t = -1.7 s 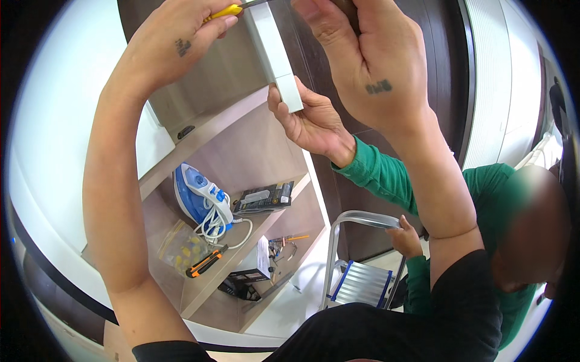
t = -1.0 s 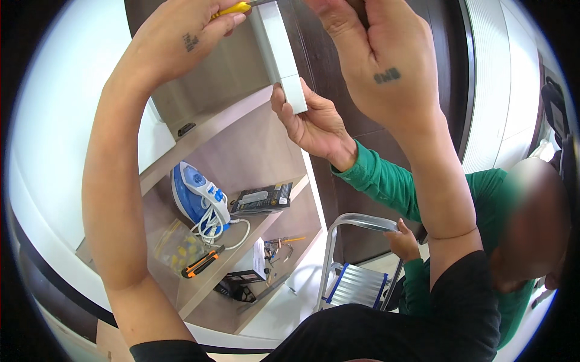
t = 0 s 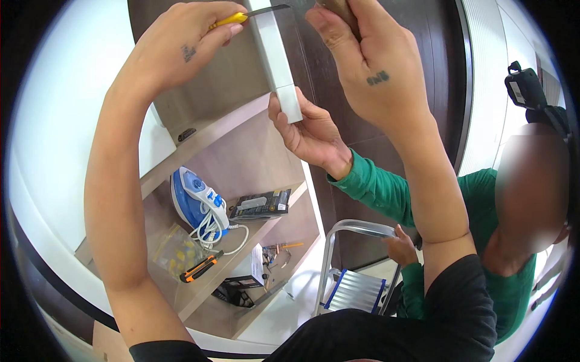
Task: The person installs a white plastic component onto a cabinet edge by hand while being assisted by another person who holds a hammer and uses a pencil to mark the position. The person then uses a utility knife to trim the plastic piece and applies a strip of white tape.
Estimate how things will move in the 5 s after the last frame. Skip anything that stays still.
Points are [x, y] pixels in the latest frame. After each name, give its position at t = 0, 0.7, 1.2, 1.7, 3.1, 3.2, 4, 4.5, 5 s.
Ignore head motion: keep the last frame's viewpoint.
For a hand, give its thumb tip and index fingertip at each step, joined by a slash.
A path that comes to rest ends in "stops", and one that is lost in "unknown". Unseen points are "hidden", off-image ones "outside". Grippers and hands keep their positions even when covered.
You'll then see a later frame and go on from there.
yellow utility knife: [232, 20] [230, 20] [232, 20] [229, 20] [117, 12] [115, 33] [261, 307] [262, 318] [252, 322]
claw hammer with wooden handle: [339, 11] [308, 12] [355, 16] [362, 22] [312, 26] [331, 27] [310, 262] [362, 290] [355, 300]
left hand: [232, 31]/[231, 26] [232, 29]/[238, 14] [236, 27]/[239, 13] [236, 32]/[234, 27] [146, 4]/outside [126, 35]/[136, 23] [264, 309]/[269, 307] [264, 322]/[264, 316] [255, 328]/[253, 321]
right hand: [314, 19]/[330, 15] [308, 32]/[327, 28] [340, 16]/outside [328, 36]/[344, 25] [260, 78]/[315, 26] [268, 69]/[328, 17] [309, 271]/[308, 275] [358, 292]/[363, 291] [352, 301]/[358, 296]

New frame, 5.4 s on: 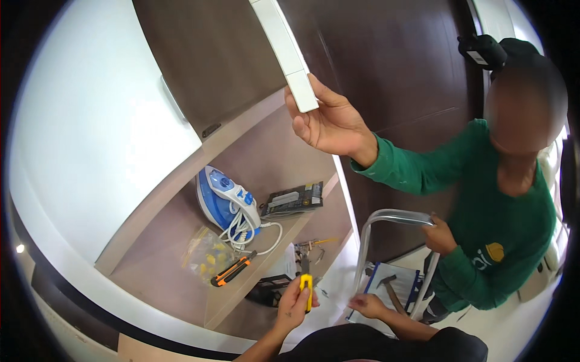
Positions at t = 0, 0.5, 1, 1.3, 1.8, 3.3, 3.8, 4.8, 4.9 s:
yellow utility knife: [306, 288] [356, 197] [350, 86] [352, 87] [352, 93] [346, 70] [345, 60] stops
left hand: [309, 291]/[311, 278] [358, 229]/[324, 174] [317, 75]/[263, 53] [316, 57]/[276, 48] [309, 62]/[285, 56] [320, 82]/[296, 58] [333, 95]/[309, 59] stops
right hand: [352, 305]/[353, 298] [359, 218]/[338, 198] [357, 85]/[335, 69] [359, 95]/[339, 76] [357, 88]/[339, 93] [359, 84]/[333, 55] [350, 70]/[322, 44] [363, 74]/[342, 52] [361, 70]/[341, 51]

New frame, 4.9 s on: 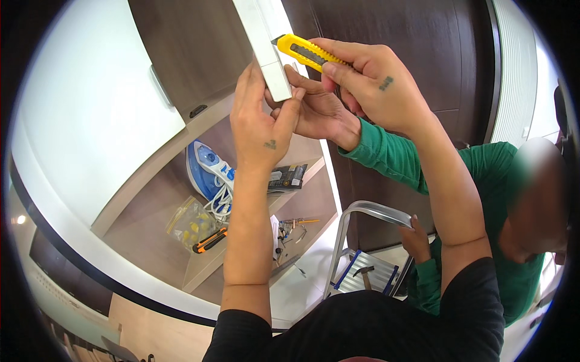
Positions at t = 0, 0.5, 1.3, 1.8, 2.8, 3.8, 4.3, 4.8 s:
yellow utility knife: [311, 55] [308, 55] [311, 67] [312, 66] [300, 52] [290, 12] [310, 51] [298, 69]
left hand: [298, 92]/[270, 55] [295, 93]/[269, 58] [294, 93]/[272, 63] [295, 93]/[272, 61] [289, 94]/[273, 66] [290, 94]/[269, 61] [296, 92]/[273, 57] [273, 97]/[253, 66]
right hand: [327, 68]/[313, 45] [320, 66]/[305, 46] [314, 68]/[296, 56] [315, 65]/[297, 53] [313, 62]/[297, 39] [299, 24]/[286, 7] [313, 55]/[299, 38] [306, 73]/[290, 65]

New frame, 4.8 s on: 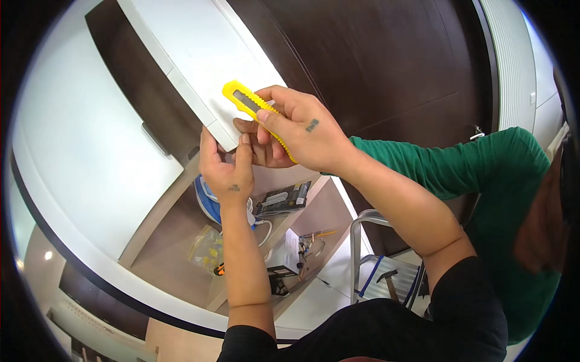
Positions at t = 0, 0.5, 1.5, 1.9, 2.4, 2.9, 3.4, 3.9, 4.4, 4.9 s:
yellow utility knife: [254, 108] [260, 115] [256, 111] [258, 111] [258, 98] [252, 108] [258, 106] [265, 107] [265, 107] [264, 121]
left hand: [244, 135]/[221, 111] [245, 135]/[225, 114] [250, 133]/[217, 108] [251, 133]/[220, 105] [254, 131]/[226, 109] [253, 130]/[226, 109] [254, 125]/[230, 107] [255, 125]/[230, 106] [254, 123]/[222, 103] [251, 126]/[218, 107]
right hand: [259, 112]/[248, 104] [272, 139]/[257, 95] [271, 127]/[259, 97] [276, 128]/[261, 98] [279, 105]/[260, 82] [270, 117]/[253, 88] [274, 115]/[258, 84] [279, 124]/[267, 92] [276, 125]/[269, 96] [268, 130]/[263, 108]

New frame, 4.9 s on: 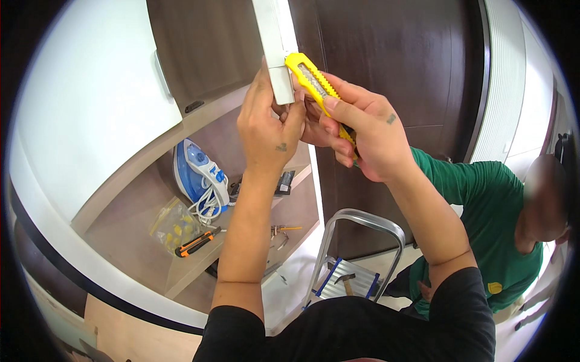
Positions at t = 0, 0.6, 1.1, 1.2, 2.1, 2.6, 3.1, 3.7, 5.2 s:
yellow utility knife: [319, 90] [319, 89] [326, 62] [325, 62] [305, 57] [280, 167] [269, 222] [229, 217] hidden
orange and black utility knife: [195, 244] [195, 244] [195, 244] [195, 244] [195, 244] [195, 244] [199, 240] [188, 242] [245, 212]
left hand: [300, 90]/[273, 57] [304, 90]/[274, 56] [304, 91]/[274, 57] [304, 90]/[273, 57] [291, 95]/[265, 60] [301, 94]/[262, 61] [198, 240]/[195, 230] [193, 243]/[193, 238] [240, 204]/[251, 180]
right hand: [330, 99]/[316, 77] [328, 98]/[315, 78] [349, 78]/[329, 51] [346, 77]/[328, 56] [316, 54]/[313, 49] [385, 97]/[381, 75] [274, 223]/[273, 219] [236, 211]/[233, 205] [278, 255]/[282, 225]

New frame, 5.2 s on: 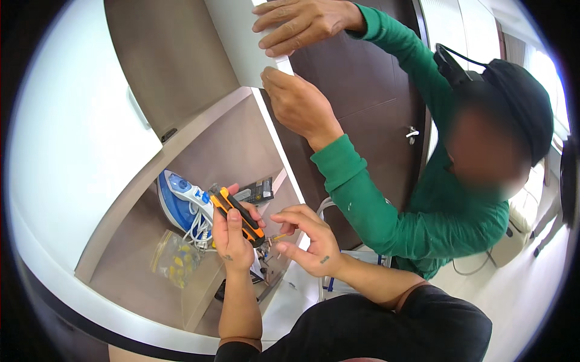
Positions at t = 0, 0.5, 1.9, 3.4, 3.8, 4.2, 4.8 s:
yellow utility knife: hidden [217, 240] [217, 240] [232, 227] stops
orange and black utility knife: [237, 216] [244, 198] [343, 135] [342, 202] [277, 259] [288, 247] [326, 286]
left hand: [232, 208]/[235, 187] [239, 193]/[243, 172] [269, 129]/[239, 103] [223, 244]/[221, 237] [226, 245]/[225, 239] [222, 243]/[223, 238] [211, 238]/[218, 239]
right hand: [279, 246]/[274, 216] [273, 227]/[275, 193] [334, 161]/[346, 139] [329, 223]/[341, 192] [274, 276]/[274, 251] [283, 267]/[286, 248] [336, 310]/[324, 286]

